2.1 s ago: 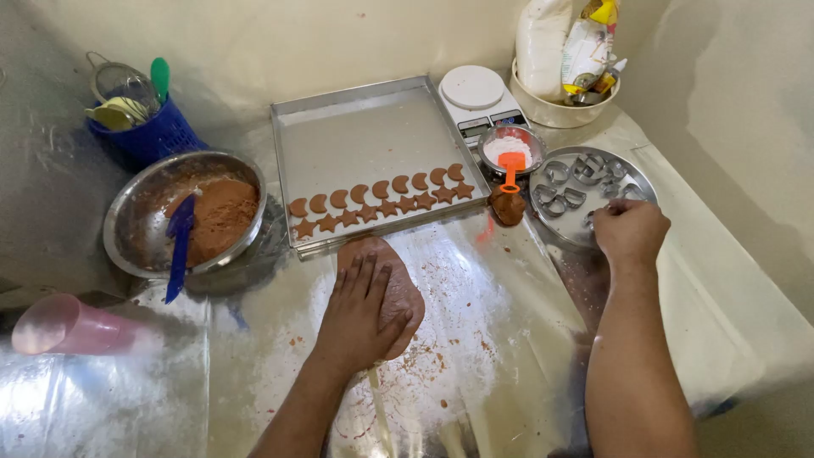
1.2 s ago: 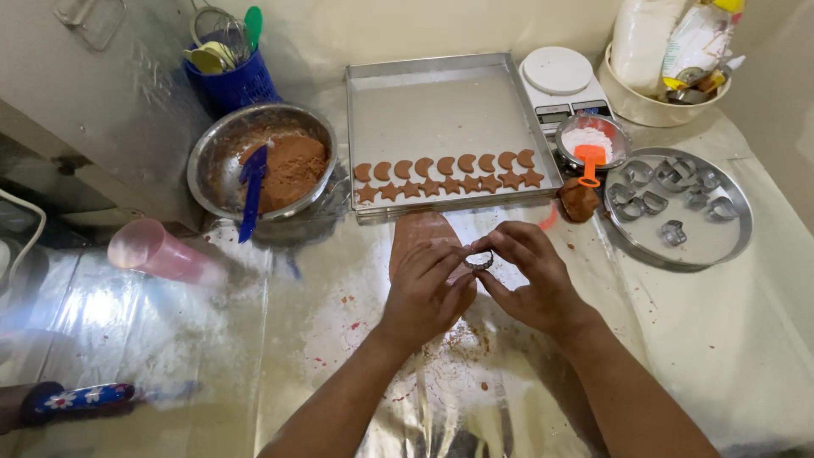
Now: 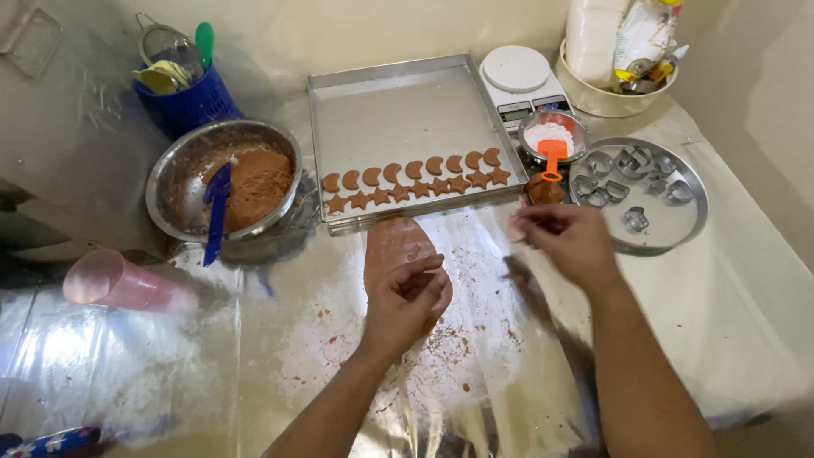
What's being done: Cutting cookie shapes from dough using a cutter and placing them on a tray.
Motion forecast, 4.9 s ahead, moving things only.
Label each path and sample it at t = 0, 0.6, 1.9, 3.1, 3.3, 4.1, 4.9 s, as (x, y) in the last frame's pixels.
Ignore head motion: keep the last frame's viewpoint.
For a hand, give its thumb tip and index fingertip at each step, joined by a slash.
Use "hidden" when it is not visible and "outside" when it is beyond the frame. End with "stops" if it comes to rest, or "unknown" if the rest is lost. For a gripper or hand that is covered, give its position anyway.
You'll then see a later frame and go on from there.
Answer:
small round metal cookie cutter: (518, 230) hidden (639, 196) stops
heart-like metal cookie cutter: (614, 191) (614, 191) (442, 265) (421, 260) (414, 255) (387, 173) (417, 213)
left hand: (446, 280)/(439, 263) (433, 279)/(433, 264) (442, 282)/(432, 254) (424, 279)/(419, 243) (419, 270)/(409, 240) (395, 189)/(383, 164) (425, 207)/(416, 177)
right hand: (519, 230)/(520, 216) (611, 209)/(624, 177) (454, 281)/(463, 215) (451, 268)/(464, 198) (451, 266)/(456, 205) (433, 276)/(424, 249) (455, 240)/(459, 217)

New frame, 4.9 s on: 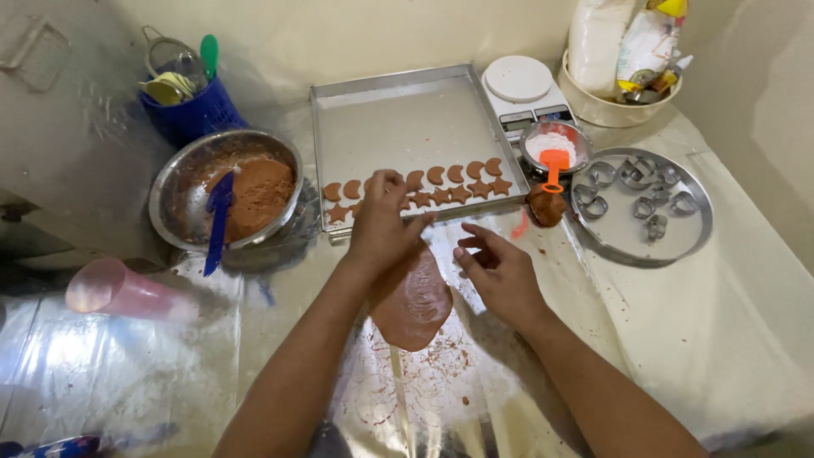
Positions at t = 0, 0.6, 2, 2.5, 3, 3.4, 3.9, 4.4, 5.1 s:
heart-like metal cookie cutter: (420, 224) (449, 266) (455, 275) (453, 270) (456, 271) (429, 246) (389, 249) (379, 247) (375, 247)
left hand: (428, 218)/(419, 188) (457, 277)/(443, 252) (466, 298)/(458, 265) (463, 287)/(451, 245) (465, 290)/(449, 247) (424, 266)/(420, 232) (388, 267)/(369, 221) (378, 262)/(360, 215) (358, 241)/(355, 257)
right hand: (457, 252)/(462, 228) (457, 261)/(454, 243) (463, 275)/(464, 264) (477, 257)/(467, 256) (470, 274)/(467, 259) (486, 249)/(482, 243) (517, 217)/(513, 218) (520, 216)/(513, 216) (562, 171)/(540, 181)

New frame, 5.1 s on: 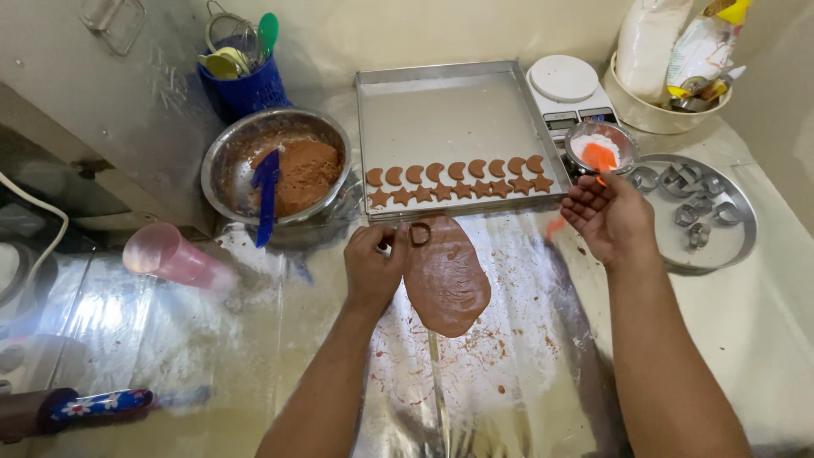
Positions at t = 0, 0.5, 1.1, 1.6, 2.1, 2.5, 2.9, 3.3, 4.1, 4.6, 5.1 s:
heart-like metal cookie cutter: (420, 234) (420, 234) (419, 234) (419, 232) (420, 237) (419, 257) (420, 234) (419, 231) (415, 250) stops
orange spatula: (602, 164) (594, 170) (606, 146) (594, 179) (610, 181) stops
left hand: (403, 226)/(398, 242) (404, 227)/(400, 234) (418, 245)/(415, 218) (418, 240)/(422, 218) (420, 251)/(419, 217) (421, 271)/(418, 227) (419, 245)/(413, 207) (420, 247)/(414, 206) (423, 253)/(413, 216) (424, 268)/(418, 226) (423, 263)/(412, 215)
right hand: (606, 172)/(582, 181) (594, 192)/(572, 200) (571, 204)/(558, 191) (564, 230)/(569, 193) (569, 228)/(587, 202) stops

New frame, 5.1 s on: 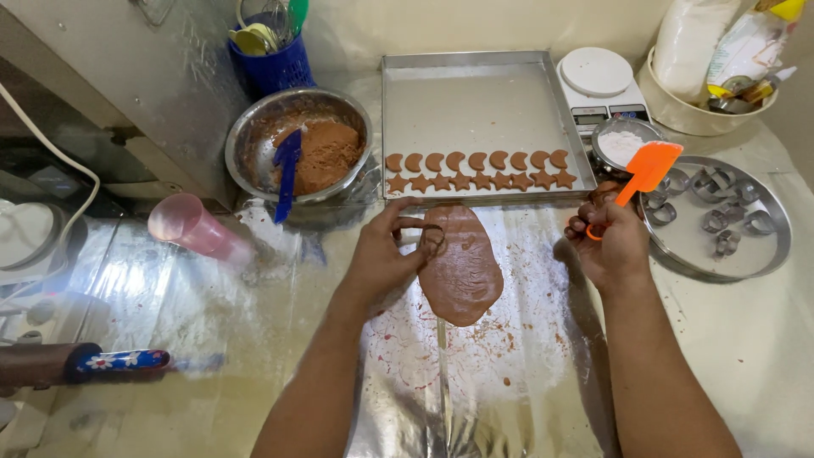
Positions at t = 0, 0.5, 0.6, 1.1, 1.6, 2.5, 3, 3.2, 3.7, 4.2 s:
heart-like metal cookie cutter: (434, 239) (431, 271) (431, 272) (433, 275) (444, 301) (476, 301) (475, 302) (474, 300) (476, 295) (485, 272)
left hand: (437, 249)/(430, 201) (435, 287)/(438, 239) (430, 288)/(434, 243) (430, 290)/(439, 244) (447, 323)/(456, 279) (483, 321)/(464, 291) (464, 318)/(491, 277) (467, 315)/(491, 274) (475, 312)/(489, 264) (495, 290)/(498, 237)

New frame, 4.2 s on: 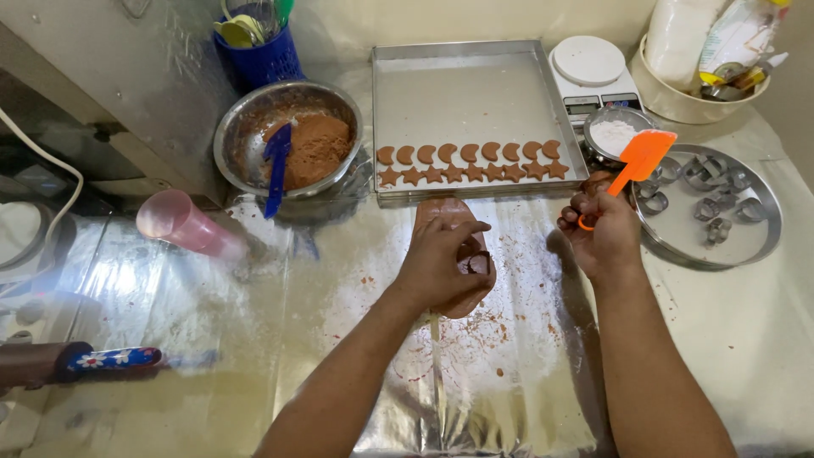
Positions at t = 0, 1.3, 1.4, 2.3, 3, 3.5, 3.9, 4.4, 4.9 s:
heart-like metal cookie cutter: (477, 265) (467, 234) (465, 233) (450, 211) (404, 213) (388, 234) (388, 240) (422, 217) (428, 214)
orange spatula: (633, 168) (636, 167) (636, 168) (637, 168) (611, 164) (599, 162) (599, 160) (570, 173) (512, 185)
left hand: (488, 282)/(489, 229) (473, 249)/(451, 183) (471, 240)/(448, 180) (458, 224)/(456, 175) (412, 221)/(417, 194) (407, 240)/(387, 220) (386, 252)/(391, 224) (428, 228)/(424, 199) (433, 226)/(427, 199)
right hand: (583, 210)/(603, 196) (583, 210)/(603, 192) (584, 212)/(602, 192) (585, 209)/(606, 193) (604, 182)/(589, 168) (585, 187)/(574, 172) (587, 188)/(575, 173) (558, 203)/(547, 193) (523, 212)/(511, 207)

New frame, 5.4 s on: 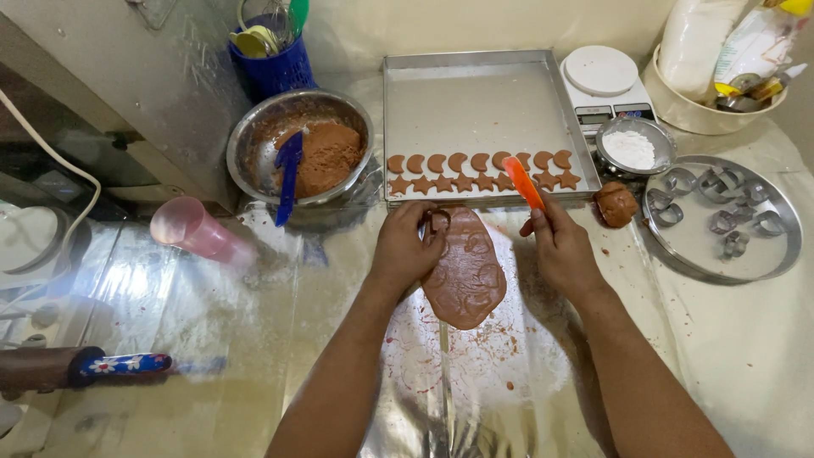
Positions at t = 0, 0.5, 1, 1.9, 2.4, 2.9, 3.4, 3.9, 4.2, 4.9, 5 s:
orange spatula: (528, 192) (615, 177) (470, 203) (456, 223) (460, 221) (512, 221) stops
left hand: (440, 234)/(436, 207) (440, 234)/(435, 202) (439, 235)/(430, 196) (425, 242)/(436, 221) (425, 232)/(437, 215) (443, 229)/(438, 213) (442, 225)/(437, 210) stops
right hand: (539, 207)/(533, 191) (617, 200)/(625, 173) (487, 224)/(468, 195) (451, 242)/(445, 226) (453, 237)/(455, 227) (509, 235)/(511, 212) stops

